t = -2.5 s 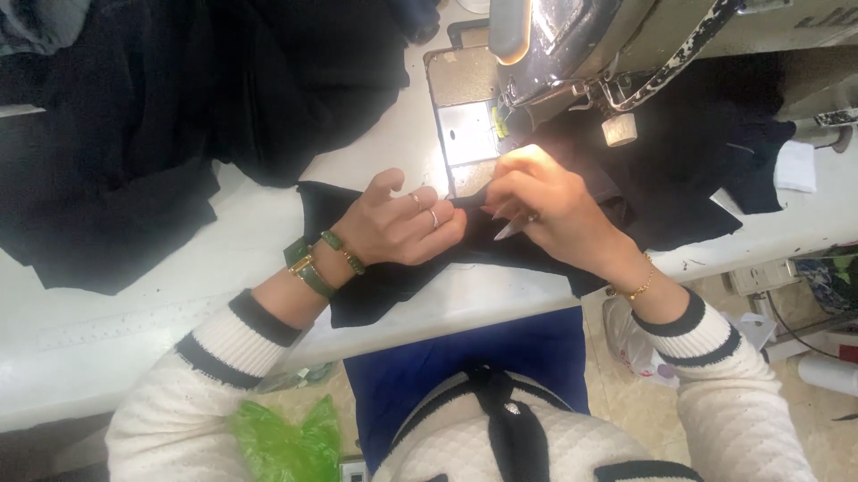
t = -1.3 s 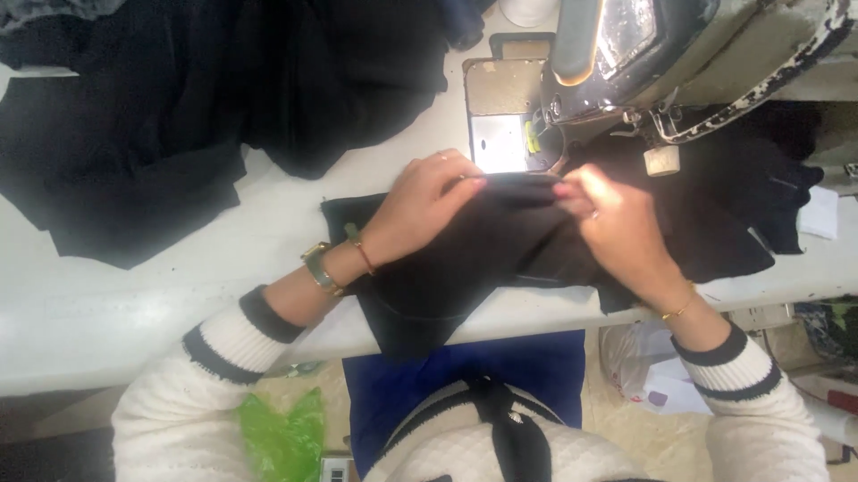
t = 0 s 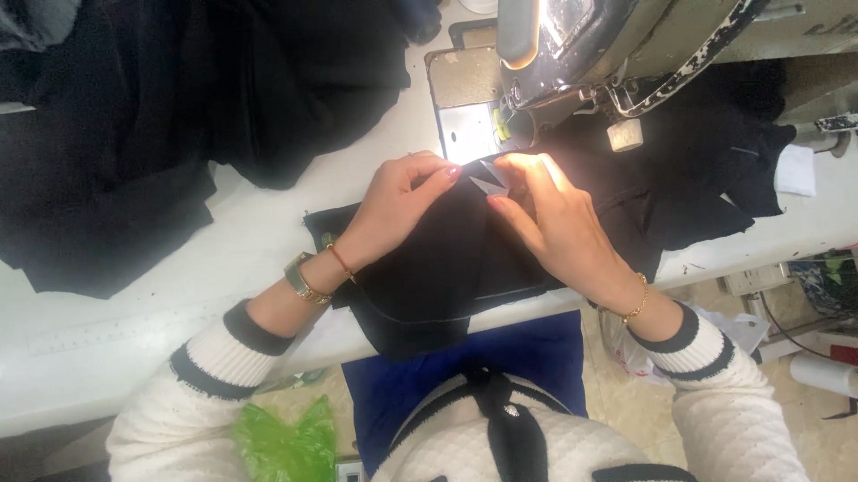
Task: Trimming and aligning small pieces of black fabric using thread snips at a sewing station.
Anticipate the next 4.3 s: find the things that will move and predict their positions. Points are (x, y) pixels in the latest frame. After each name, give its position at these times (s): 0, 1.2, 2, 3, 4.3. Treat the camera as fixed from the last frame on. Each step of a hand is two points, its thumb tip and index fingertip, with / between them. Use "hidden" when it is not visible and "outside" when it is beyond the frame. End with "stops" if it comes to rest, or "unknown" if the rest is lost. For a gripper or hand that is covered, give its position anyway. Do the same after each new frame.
black fabric piece: (480, 254) (478, 260) (478, 266) (483, 280) (495, 264)
metal thread snips: (499, 185) (530, 222) (524, 228) (599, 224) (515, 207)
left hand: (455, 163)/(460, 189) (455, 181)/(457, 201) (465, 192)/(466, 211) (497, 223)/(510, 218) (482, 220)/(459, 218)
right hand: (491, 202)/(495, 162) (493, 212)/(502, 213) (509, 208)/(501, 203) (527, 211)/(552, 246) (503, 224)/(507, 189)

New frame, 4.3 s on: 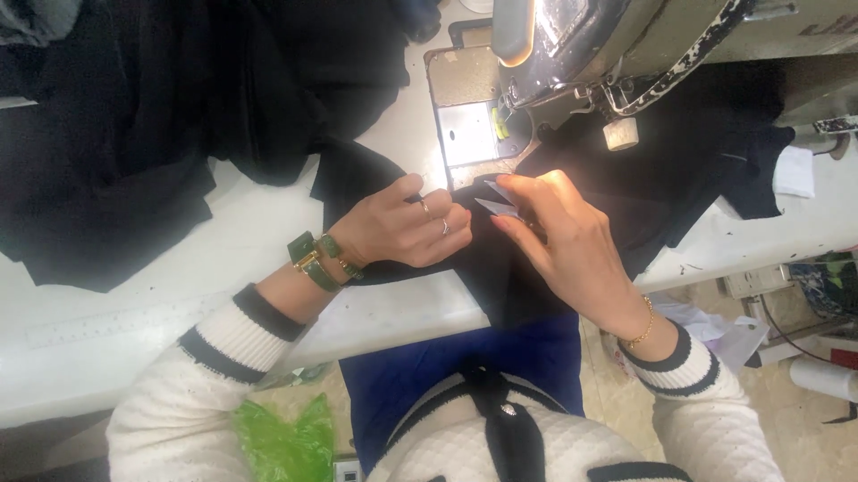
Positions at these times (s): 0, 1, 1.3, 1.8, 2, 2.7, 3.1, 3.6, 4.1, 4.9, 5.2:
black fabric piece: (489, 261) (495, 265) (493, 268) (480, 238) (470, 240) (474, 248) (476, 253) (475, 254) (477, 255) (485, 247) (485, 250)
metal thread snips: (509, 205) (532, 226) (547, 247) (524, 233) (527, 206) (499, 188) (518, 181) (505, 194) (539, 198) (571, 201) (547, 200)
left hand: (477, 218)/(454, 215) (479, 226)/(459, 228) (475, 226)/(456, 222) (438, 201)/(431, 193) (437, 172)/(443, 179) (459, 165)/(463, 186) (464, 169)/(465, 191) (465, 166)/(468, 189) (469, 169)/(472, 190) (468, 169)/(471, 186) (467, 169)/(476, 175)
right hand: (498, 221)/(502, 187) (494, 206)/(493, 203) (497, 226)/(502, 237) (520, 216)/(507, 210) (492, 218)/(517, 171) (489, 207)/(495, 169) (505, 189)/(517, 155) (494, 210)/(496, 175) (498, 194)/(520, 148) (541, 175)/(543, 164) (511, 192)/(509, 168)

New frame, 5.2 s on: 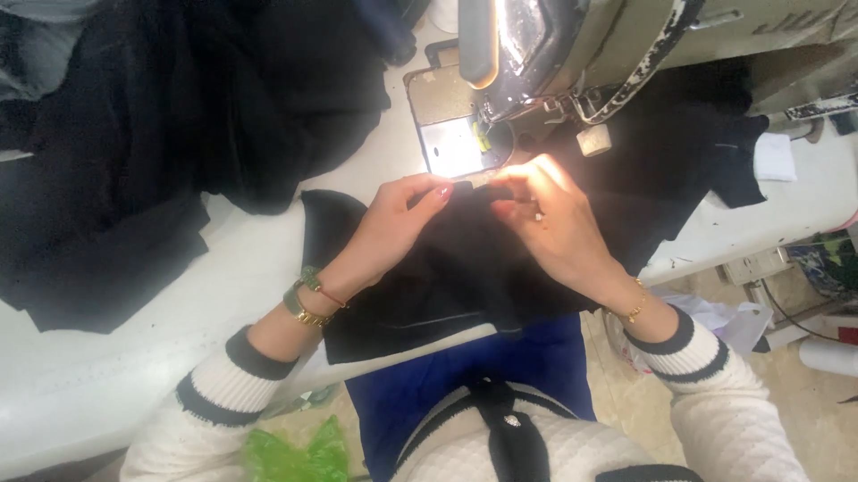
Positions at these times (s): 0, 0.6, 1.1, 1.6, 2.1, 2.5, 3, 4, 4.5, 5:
black fabric piece: (476, 261) (473, 268) (471, 271) (470, 267) (462, 275) (456, 279) (472, 250) (476, 265) stops
metal thread snips: (531, 208) (514, 234) (489, 224) (514, 220) (531, 198) (495, 226) (533, 204) (488, 211) (511, 215) (518, 242)
left hand: (451, 185)/(461, 188) (456, 192)/(467, 203) (466, 199)/(465, 212) (458, 190)/(462, 203) (462, 199)/(475, 214) (467, 221)/(468, 216) (449, 209)/(447, 201) (464, 232)/(444, 230) (466, 239)/(452, 239) (464, 220)/(445, 221)
right hand: (495, 202)/(492, 180) (495, 212)/(492, 213) (493, 199)/(478, 202) (483, 208)/(486, 201) (493, 196)/(494, 208) (466, 240)/(451, 195) (496, 211)/(513, 170) (484, 234)/(476, 196) (462, 222)/(457, 180) (472, 220)/(469, 219)

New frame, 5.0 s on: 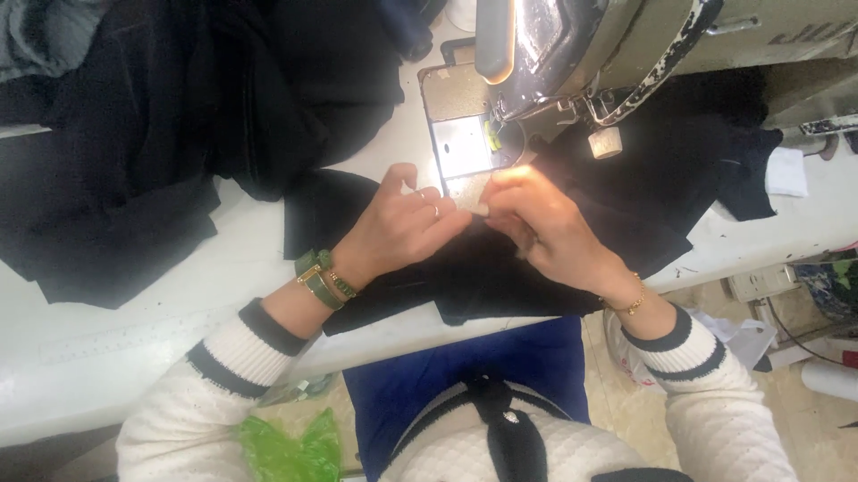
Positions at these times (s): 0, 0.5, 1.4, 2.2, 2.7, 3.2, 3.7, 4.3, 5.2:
black fabric piece: (485, 265) (493, 292) (495, 287) (504, 298) (496, 290) (501, 277) (496, 271) (494, 279) (481, 277)
metal thread snips: (526, 241) (550, 242) (542, 255) (529, 249) (538, 253) (554, 235) (546, 213) (538, 206) (528, 245)
left hand: (473, 217)/(454, 217) (477, 256)/(492, 254) (473, 260)/(486, 244) (482, 278)/(485, 271) (496, 264)/(486, 245) (487, 251)/(485, 245) (481, 250)/(473, 242) (480, 246)/(470, 231) (474, 244)/(468, 229)
right hand: (481, 217)/(479, 215) (513, 242)/(504, 253) (506, 255)/(496, 262) (499, 249)/(490, 260) (496, 261)/(489, 250) (507, 240)/(504, 240) (497, 218)/(499, 217) (495, 210)/(494, 221) (495, 259)/(482, 233)

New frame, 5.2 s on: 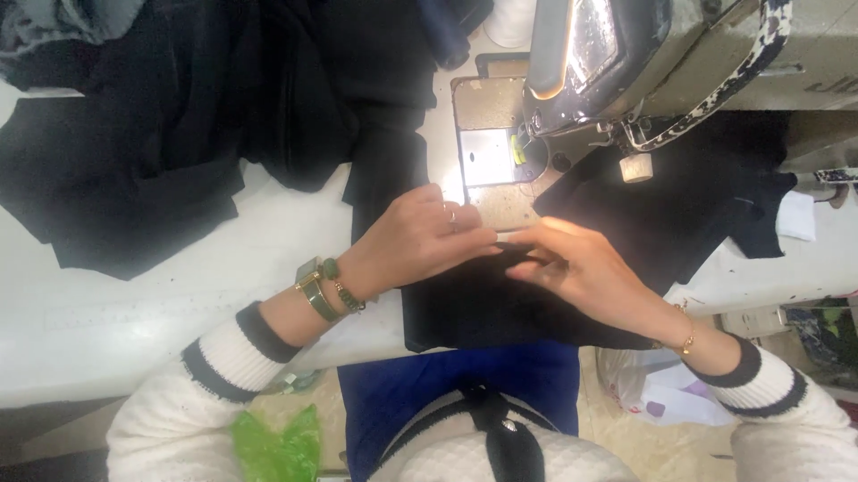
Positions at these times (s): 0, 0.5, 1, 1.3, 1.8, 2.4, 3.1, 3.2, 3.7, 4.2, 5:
black fabric piece: (499, 288) (516, 263) (495, 258) (495, 258) (495, 258) (495, 261) stops
metal thread snips: (547, 261) (641, 223) (554, 225) (553, 223) (552, 223) (550, 219) (563, 214) stops
left hand: (497, 255)/(492, 239) (494, 223)/(490, 227) (477, 185)/(479, 191) (476, 183)/(477, 190) (484, 188)/(482, 192) (496, 200)/(491, 202) (507, 207)/(502, 212) (507, 208)/(500, 212) (503, 209)/(498, 211) stops
right hand: (513, 271)/(502, 244) (612, 209)/(612, 210) (520, 236)/(506, 198) (530, 231)/(502, 202) (536, 228)/(494, 207) (542, 228)/(497, 209) (546, 226)/(503, 210) (546, 226)/(503, 209) (544, 227)/(500, 213) stops

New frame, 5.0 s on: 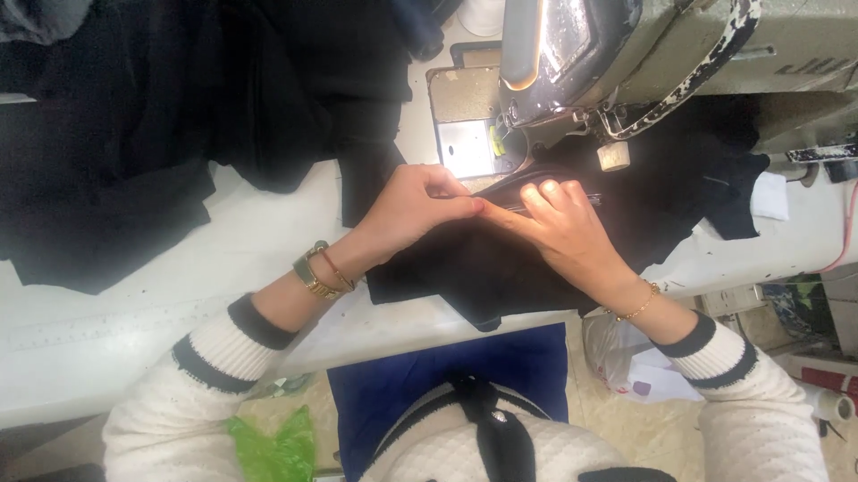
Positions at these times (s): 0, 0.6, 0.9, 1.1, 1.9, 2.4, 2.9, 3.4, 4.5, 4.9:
black fabric piece: (483, 256) (482, 256) (488, 250) (484, 249) (481, 253) (480, 251) (481, 253) (478, 264) (476, 261) (485, 278)
metal thread snips: (547, 204) (547, 204) (534, 196) (533, 205) (509, 211) (543, 216) (544, 215) (522, 242) (524, 234) (536, 224)
left hand: (486, 202)/(475, 200) (483, 201)/(474, 199) (476, 189)/(473, 192) (467, 181)/(467, 189) (458, 177)/(461, 189) (457, 179)/(459, 191) (477, 183)/(478, 194) (488, 203)/(493, 200) (480, 195)/(484, 200) (498, 229)/(503, 228)
right hand: (530, 210)/(480, 204) (525, 213)/(480, 203) (528, 204)/(521, 177) (509, 217)/(513, 178) (494, 227)/(494, 173) (500, 221)/(522, 166) (506, 194)/(512, 190) (492, 218)/(498, 222) (495, 213)/(503, 197) (486, 214)/(508, 237)

